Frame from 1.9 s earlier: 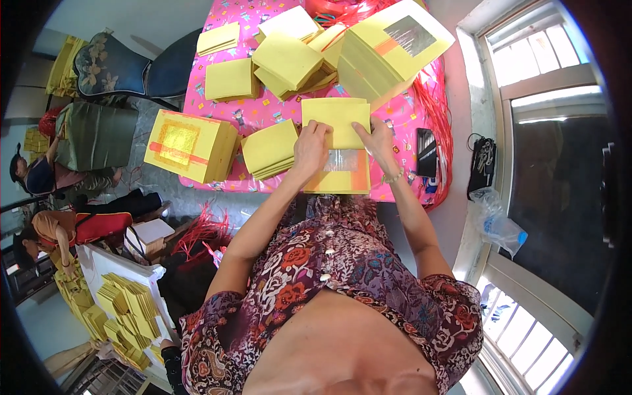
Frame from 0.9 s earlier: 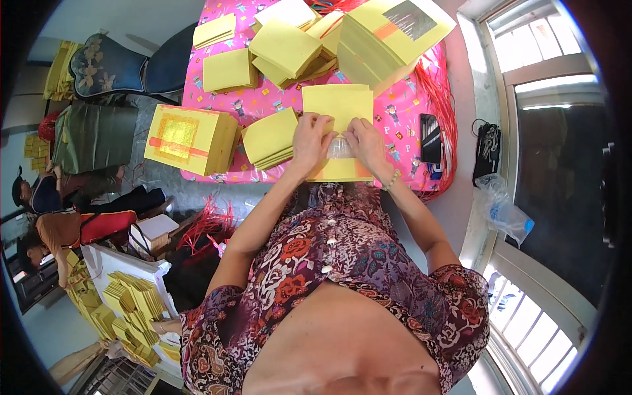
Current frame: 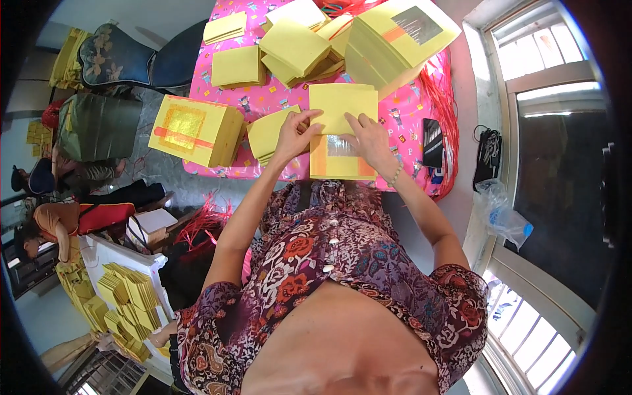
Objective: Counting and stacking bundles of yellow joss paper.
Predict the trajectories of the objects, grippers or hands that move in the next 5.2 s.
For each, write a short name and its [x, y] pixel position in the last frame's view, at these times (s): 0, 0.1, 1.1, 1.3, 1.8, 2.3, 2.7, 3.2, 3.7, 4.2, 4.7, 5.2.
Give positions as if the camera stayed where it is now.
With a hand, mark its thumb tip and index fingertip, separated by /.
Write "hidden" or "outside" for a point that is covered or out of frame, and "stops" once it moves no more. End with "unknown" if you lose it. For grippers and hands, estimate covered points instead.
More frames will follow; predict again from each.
yellow joss paper bundle: [344, 110] [344, 109] [343, 108] [299, 100] [274, 134] [280, 133] [284, 127] [277, 126] stops
left hand: [320, 127]/[318, 112] [321, 121]/[311, 108] [323, 111]/[318, 104] [276, 119]/[276, 108] [258, 147]/[257, 140] [261, 149]/[259, 144] [264, 143]/[265, 134] [285, 148]/[286, 133] [278, 144]/[280, 132] [284, 140]/[285, 132] [321, 167]/[320, 157] [315, 151]/[317, 144]
right hand: [344, 138]/[348, 116] [346, 135]/[350, 118] [349, 134]/[353, 122] [355, 123]/[359, 106] [331, 131]/[327, 119] [290, 150]/[293, 145] [340, 149]/[341, 143] [359, 173]/[359, 158] [362, 176]/[360, 163] [361, 164]/[363, 163] [362, 162]/[362, 161] [364, 159]/[364, 153]

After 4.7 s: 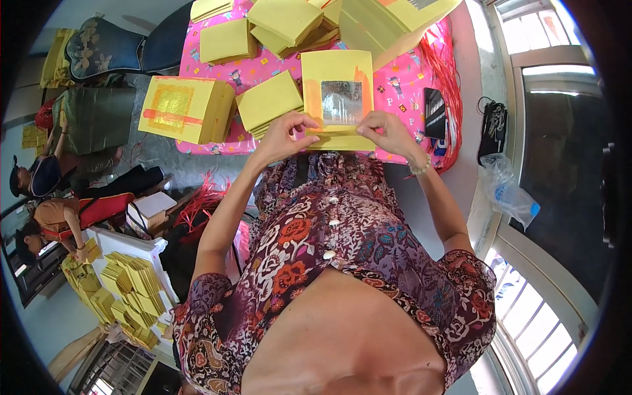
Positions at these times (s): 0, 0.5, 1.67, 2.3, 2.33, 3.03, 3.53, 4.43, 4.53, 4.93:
yellow joss paper bundle: [338, 95] [337, 91] [340, 84] [339, 83] [339, 83] [340, 84] [341, 82] [340, 80] stops
left hand: [316, 138]/[315, 128] [310, 122]/[312, 114] [313, 97]/[301, 80] [312, 96]/[311, 77] [312, 96]/[311, 77] [330, 102]/[325, 86] [336, 102]/[327, 83] [326, 104]/[322, 80] [325, 103]/[321, 80] [311, 84]/[300, 80]
right hand: [360, 132]/[361, 132] [362, 129]/[362, 124] [359, 86]/[365, 85] [358, 83]/[364, 88] [358, 83]/[364, 88] [358, 83]/[365, 84] [347, 106]/[353, 101] [346, 108]/[352, 102] [346, 112]/[351, 102] [347, 106]/[349, 95]

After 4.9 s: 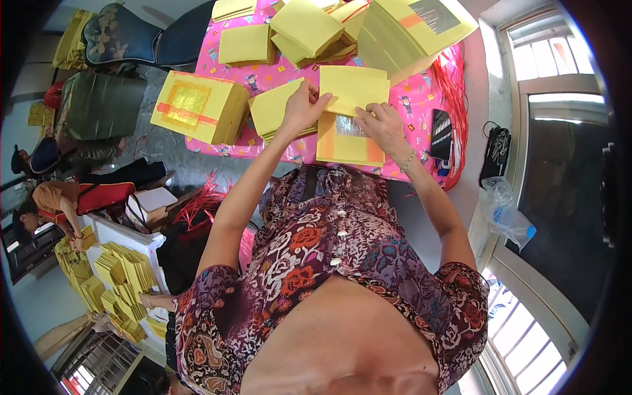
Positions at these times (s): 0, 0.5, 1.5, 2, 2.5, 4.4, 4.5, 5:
yellow joss paper bundle: [354, 92] [303, 84] [288, 113] [287, 110] [288, 108] [282, 107] stops
yellow joss paper bundle: hidden [353, 114] [353, 114] [353, 114] [353, 114] [352, 109] [353, 109] [352, 101]
left hand: [324, 97]/[314, 91] [278, 91]/[275, 79] [269, 125]/[260, 114] [288, 126]/[287, 120] [280, 116]/[280, 113] [325, 152]/[327, 138] [325, 153]/[327, 138] [320, 119]/[321, 113]
right hand: [358, 121]/[360, 111] [334, 107]/[332, 89] [311, 119]/[315, 120] [304, 117]/[301, 112] [361, 164]/[360, 143] [363, 142]/[363, 142] [363, 142]/[363, 142] [371, 140]/[369, 125]

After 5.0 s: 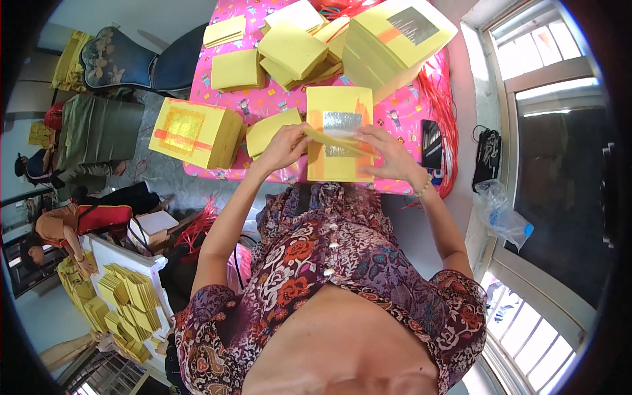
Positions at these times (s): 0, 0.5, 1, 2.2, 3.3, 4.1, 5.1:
yellow joss paper bundle: [340, 120] [340, 113] [340, 113] [340, 113] [342, 111] [341, 111] [337, 101]
left hand: [311, 140]/[312, 134] [311, 118]/[306, 111] [313, 115]/[301, 97] [313, 113]/[306, 105] [336, 128]/[320, 108] [324, 133]/[324, 106] [313, 102]/[301, 100]
right hand: [362, 157]/[358, 142] [360, 124]/[361, 118] [359, 123]/[366, 120] [359, 120]/[366, 116] [345, 132]/[350, 130] [343, 136]/[351, 131] [343, 123]/[346, 115]

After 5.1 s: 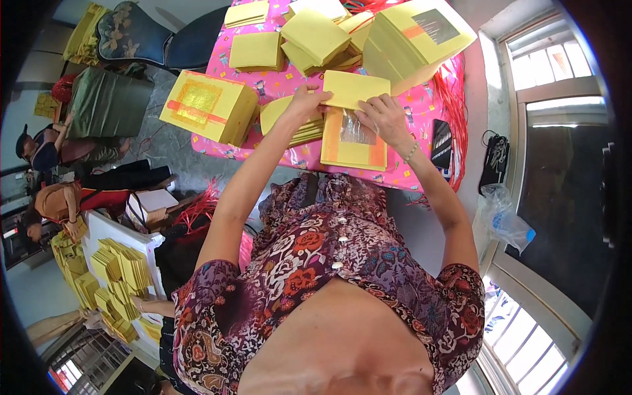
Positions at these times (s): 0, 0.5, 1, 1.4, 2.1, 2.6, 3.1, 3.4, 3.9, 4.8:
yellow joss paper bundle: [355, 91] [309, 91] [297, 113] [299, 118] [298, 117] [292, 112] hidden hidden hidden hidden
stack of folded yellow joss paper: [290, 122] [290, 122] [290, 122] [290, 122] [292, 123] [282, 116] [288, 89] [346, 73] [330, 45] [375, 112]
left hand: [331, 90]/[318, 87] [284, 97]/[274, 89] [278, 124]/[267, 120] [279, 129]/[271, 126] [285, 132]/[288, 138] [280, 125]/[270, 130] [291, 115]/[263, 94] [318, 105]/[311, 64] [296, 78]/[267, 44] [347, 146]/[345, 87]
right hand: [359, 114]/[363, 106] [319, 111]/[311, 101] [305, 128]/[301, 122] [306, 138]/[302, 129] [311, 137]/[296, 126] [307, 135]/[297, 122] [325, 111]/[337, 65] [355, 118]/[378, 45] [376, 140]/[387, 126] [366, 146]/[385, 104]

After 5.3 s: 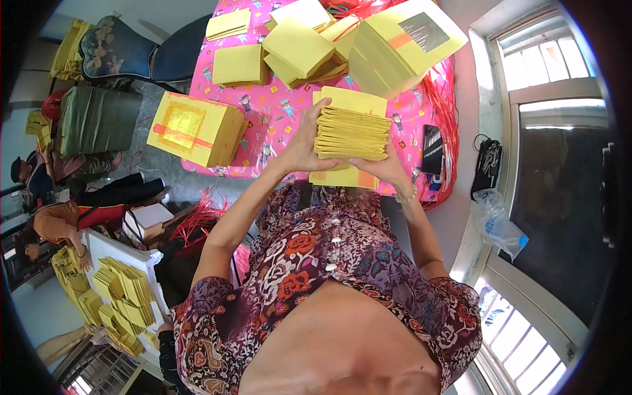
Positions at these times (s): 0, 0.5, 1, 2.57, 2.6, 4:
left hand: [339, 159]/[327, 101] [343, 163]/[326, 106] [345, 163]/[326, 106] [351, 127]/[343, 107] [349, 128]/[341, 111] [339, 134]/[318, 114]
right hand: [351, 162]/[372, 114] [350, 164]/[348, 148] [346, 162]/[344, 140] [365, 134]/[377, 107] [363, 136]/[375, 111] [360, 141]/[376, 118]

